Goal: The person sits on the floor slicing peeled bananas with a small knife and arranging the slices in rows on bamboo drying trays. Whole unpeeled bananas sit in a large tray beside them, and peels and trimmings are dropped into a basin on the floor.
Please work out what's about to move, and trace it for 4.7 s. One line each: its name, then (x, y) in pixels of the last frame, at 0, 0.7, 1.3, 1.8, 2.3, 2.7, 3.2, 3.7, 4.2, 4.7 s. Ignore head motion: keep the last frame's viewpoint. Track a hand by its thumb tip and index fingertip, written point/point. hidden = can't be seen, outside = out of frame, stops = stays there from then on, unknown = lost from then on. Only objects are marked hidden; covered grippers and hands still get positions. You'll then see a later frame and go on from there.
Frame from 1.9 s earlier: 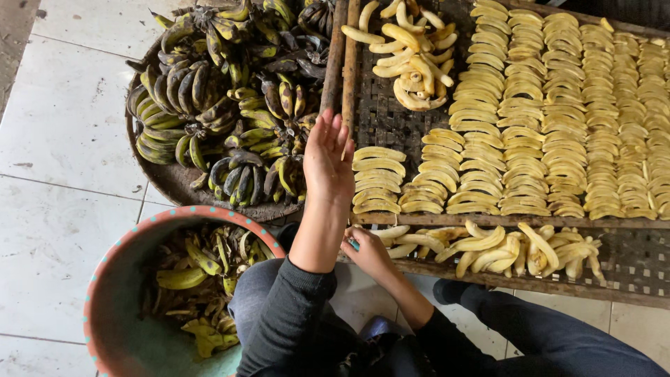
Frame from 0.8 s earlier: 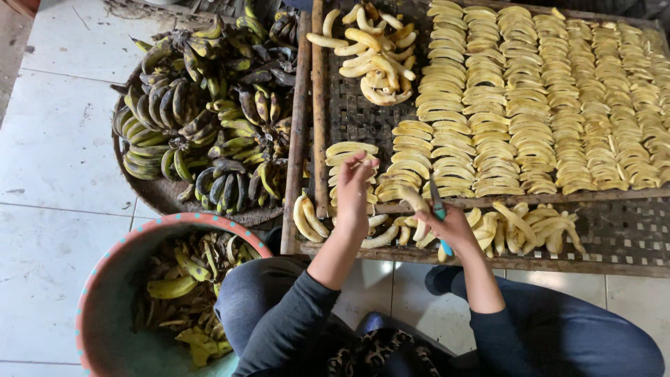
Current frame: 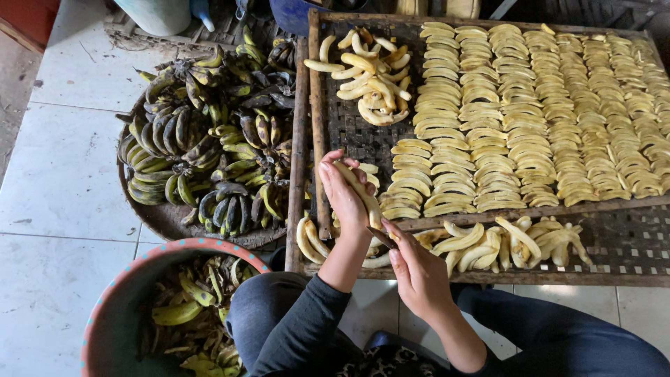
small knife with teal handle: (385, 239) (391, 222) (392, 191) (393, 169) (407, 209) (394, 139) (366, 147) (364, 185) (363, 136) (363, 133)
peeled banana: (359, 194) (362, 195) (376, 206) (379, 206) (365, 222) (335, 200) (305, 197) (333, 191) (344, 145) (346, 146)
banana slice: hidden hidden hidden hidden (375, 205) (369, 152) (360, 159) (354, 158) stops
left hand: (325, 162)/(339, 154) (336, 160)/(350, 162) (360, 166)/(372, 169) (364, 170)/(386, 158) (364, 166)/(388, 163) (322, 172)/(333, 164) (286, 168)/(292, 156) (308, 165)/(307, 158) (282, 166)/(267, 164) (273, 168)/(263, 164)
right hand: (393, 250)/(390, 223) (389, 226)/(385, 201) (396, 205)/(387, 179) (403, 173)/(410, 150) (393, 212)/(377, 203) (377, 154)/(370, 147) (354, 156)/(353, 150) (353, 185)/(348, 190) (349, 143)/(350, 139) (355, 147)/(355, 138)

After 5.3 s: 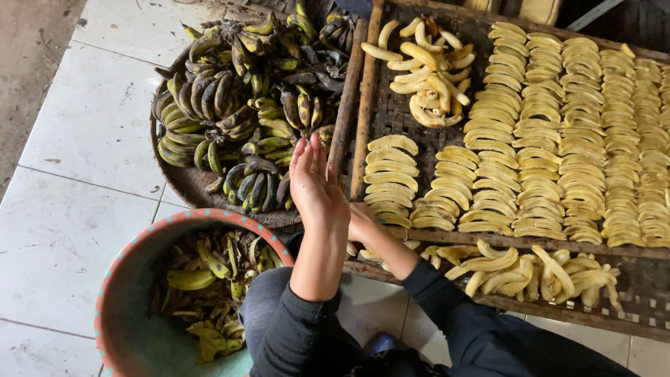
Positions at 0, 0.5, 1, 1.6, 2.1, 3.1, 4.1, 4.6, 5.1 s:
small knife with teal handle: hidden hidden (361, 196) (448, 203) (407, 236) (410, 203) (440, 138) (440, 162) (399, 118)
peeled banana: hidden hidden (335, 193) (401, 183) (374, 184) (388, 186) (407, 190) (375, 189) (349, 180)
banana slice: hidden hidden hidden hidden hidden hidden hidden (402, 171) (386, 128)
left hand: (304, 152)/(302, 140) (321, 153)/(318, 144) (265, 134)/(258, 122) (373, 144)/(392, 134) (332, 152)/(350, 144) (357, 142)/(374, 144) (385, 150)/(411, 138) (362, 150)/(379, 143) (327, 150)/(330, 140)
right hand: (327, 226)/(328, 219) (323, 232)/(320, 224) (341, 203)/(340, 191) (429, 198)/(423, 192) (416, 246)/(412, 215) (409, 209)/(407, 181) (447, 147)/(454, 118) (411, 170)/(407, 159) (388, 123)/(390, 120)

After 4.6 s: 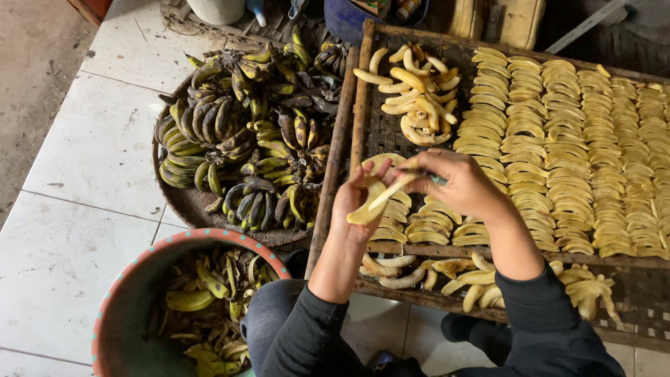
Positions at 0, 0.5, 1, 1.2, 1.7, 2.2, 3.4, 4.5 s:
small knife with teal handle: (431, 178) (393, 137) (399, 157) (390, 191) (393, 129) (451, 111) (421, 198) hidden
peeled banana: (370, 205) (344, 194) (355, 187) (363, 176) (379, 136) (388, 136) stops
banana slice: (394, 187) (380, 147) (388, 148) stops
left hand: (358, 168)/(374, 161) (323, 169)/(326, 159) (331, 170)/(332, 160) (342, 162)/(333, 152) (334, 165)/(321, 163) (338, 168)/(328, 165) (367, 162)/(380, 148) (346, 167)/(344, 156)
right hand: (404, 186)/(400, 176) (383, 141)/(384, 138) (382, 155)/(380, 165) (373, 203)/(375, 201) (382, 135)/(381, 132) (437, 107)/(445, 100) (404, 193)/(405, 201) (341, 275)/(349, 259)

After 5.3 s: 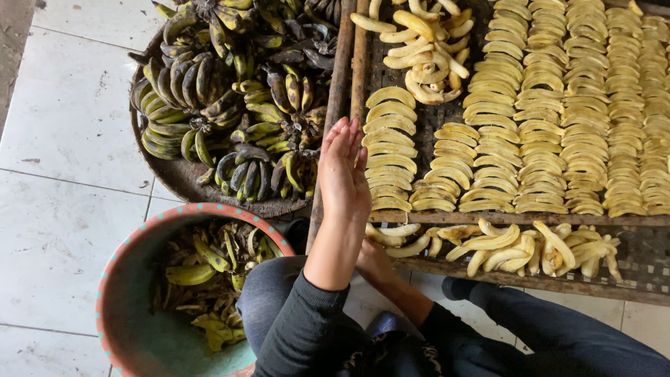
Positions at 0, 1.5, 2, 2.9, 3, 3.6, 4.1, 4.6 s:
small knife with teal handle: hidden (430, 186) (408, 206) hidden hidden (419, 138) (443, 170) (407, 74)
peeled banana: hidden (405, 163) (393, 166) (409, 175) (410, 176) (412, 173) (415, 192) (343, 158)
banana slice: hidden hidden hidden hidden hidden hidden (429, 158) (380, 80)
left hand: (341, 133)/(343, 121) (366, 126)/(381, 111) (347, 124)/(369, 124) (378, 132)/(397, 139) (383, 131)/(401, 140) (389, 133)/(415, 122) (403, 140)/(423, 123) (310, 135)/(315, 116)
right hand: (348, 260)/(346, 253) (414, 180)/(413, 195) (415, 215)/(414, 188) (421, 170)/(417, 149) (423, 172)/(418, 150) (423, 148)/(428, 122) (431, 178)/(422, 160) (388, 78)/(385, 72)

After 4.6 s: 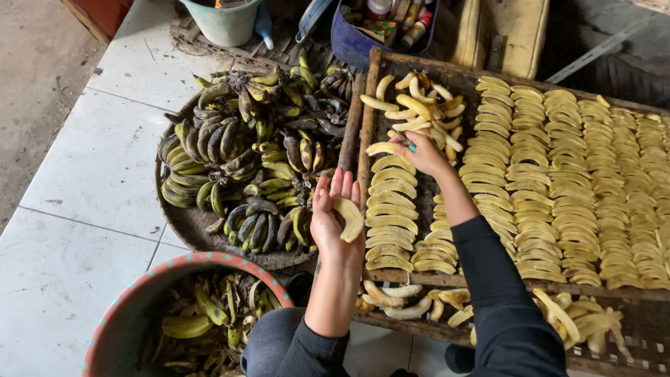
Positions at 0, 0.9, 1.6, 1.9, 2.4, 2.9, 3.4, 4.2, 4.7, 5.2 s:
small knife with teal handle: (408, 143) (427, 223) (415, 144) (393, 128) (440, 133) (473, 298) (459, 298) (492, 299) (512, 299) (469, 281)
peeled banana: (350, 217) (403, 239) (394, 150) (385, 139) (390, 143) stops
left hand: (319, 193)/(325, 176) (376, 204)/(369, 192) (347, 184)/(337, 177) (344, 186)/(334, 181) (350, 189)/(342, 182) (377, 186)/(383, 177) (399, 211)/(402, 205) (387, 206)/(385, 207) (381, 189)/(386, 188) (371, 185)/(375, 183)
right hand: (391, 146)/(389, 140) (416, 209)/(405, 219) (395, 150)/(396, 145) (388, 134)/(389, 133) (426, 132)/(428, 129) (457, 291)/(462, 284) (447, 289)/(458, 280) (461, 301)/(461, 285) (468, 301)/(461, 288) (460, 287)/(457, 280)

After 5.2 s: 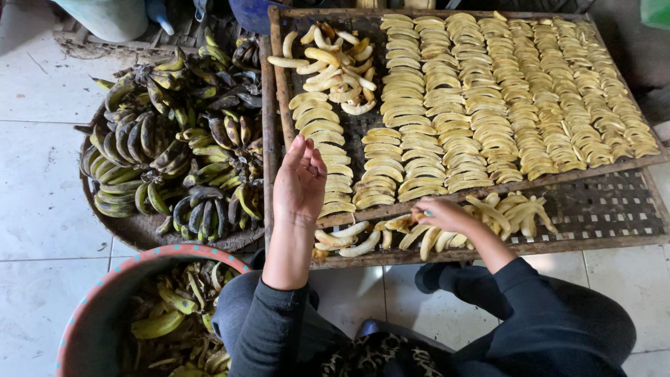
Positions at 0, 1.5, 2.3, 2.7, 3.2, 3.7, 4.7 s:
small knife with teal handle: (425, 214) (432, 249) (425, 219) (428, 211) (386, 186) (366, 151) hidden
small banana piece: hidden hidden hidden hidden (371, 192) (356, 162) (354, 163)
left hand: (297, 141)/(302, 138) (313, 145)/(317, 142) (304, 145)/(309, 145) (306, 145)/(312, 144) (301, 146)/(308, 145) stops
right hand: (418, 222)/(415, 216) (415, 244)/(428, 245) (388, 235)/(375, 234) (393, 237)/(383, 228) (373, 199)/(374, 193) (354, 159)/(362, 148) (394, 255)/(386, 248)

